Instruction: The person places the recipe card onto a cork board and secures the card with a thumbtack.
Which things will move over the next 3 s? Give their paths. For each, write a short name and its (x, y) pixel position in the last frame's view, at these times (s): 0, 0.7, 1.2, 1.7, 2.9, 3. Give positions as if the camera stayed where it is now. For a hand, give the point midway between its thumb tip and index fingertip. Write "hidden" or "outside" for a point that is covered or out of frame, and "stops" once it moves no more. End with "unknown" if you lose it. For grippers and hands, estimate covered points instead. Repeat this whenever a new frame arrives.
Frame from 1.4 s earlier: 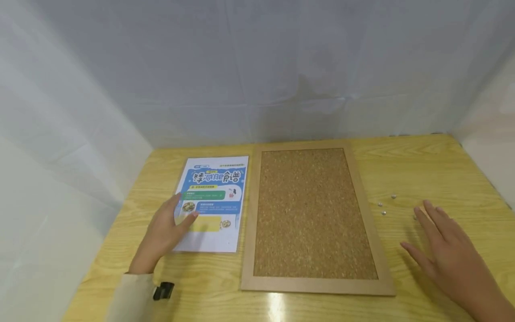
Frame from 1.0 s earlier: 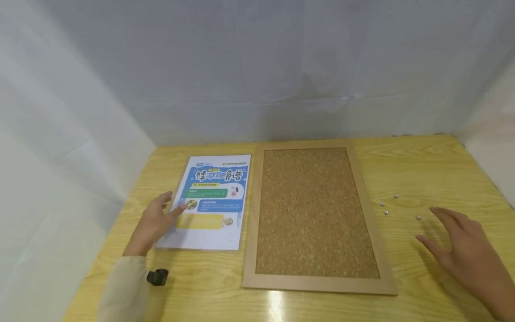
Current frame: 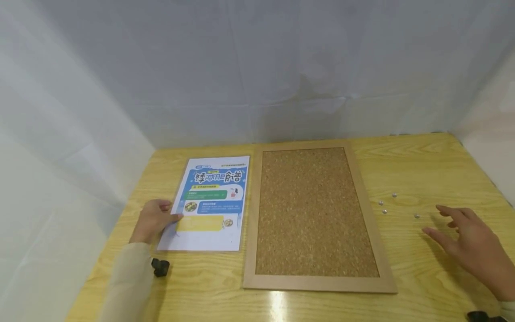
laminated recipe card: (208, 201) (209, 201) (210, 201) (202, 198) (244, 179) (245, 179)
silver thumbtack: (417, 216) (417, 216) (417, 216) (417, 216) (416, 215) (404, 212)
left hand: (172, 209) (173, 212) (170, 208) (161, 204) (197, 187) (197, 187)
right hand: (416, 218) (408, 212) (406, 210) (405, 211) (402, 215) (391, 212)

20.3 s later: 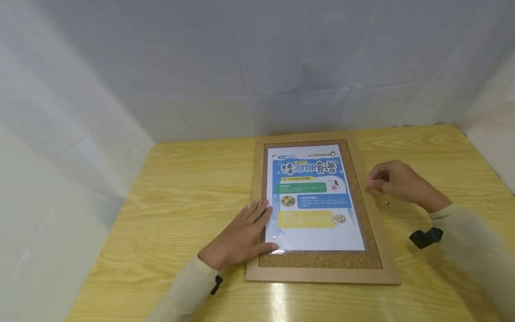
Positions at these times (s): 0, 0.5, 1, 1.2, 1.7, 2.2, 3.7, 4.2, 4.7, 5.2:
silver thumbtack: (369, 185) (327, 202) (298, 222) (291, 228) (279, 231) (275, 236) stops
right hand: (358, 185) (319, 203) (292, 222) (284, 228) (274, 232) (269, 233) (270, 233) (271, 233) (271, 233) (284, 222)

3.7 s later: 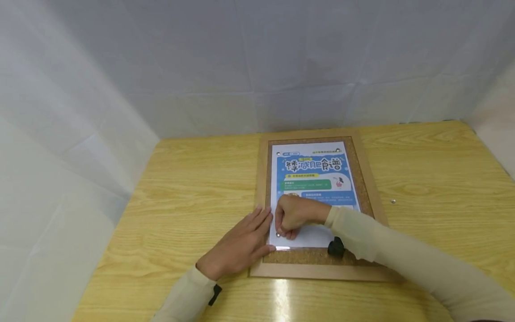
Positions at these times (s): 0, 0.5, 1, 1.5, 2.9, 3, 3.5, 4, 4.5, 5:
silver thumbtack: (394, 200) (394, 200) (394, 200) (394, 200) (394, 200) (394, 200) (393, 199) (386, 194) (383, 193) (377, 202)
right hand: (274, 230) (275, 230) (276, 230) (288, 219) (379, 199) (380, 199) (380, 196) (375, 194) (373, 192) (366, 201)

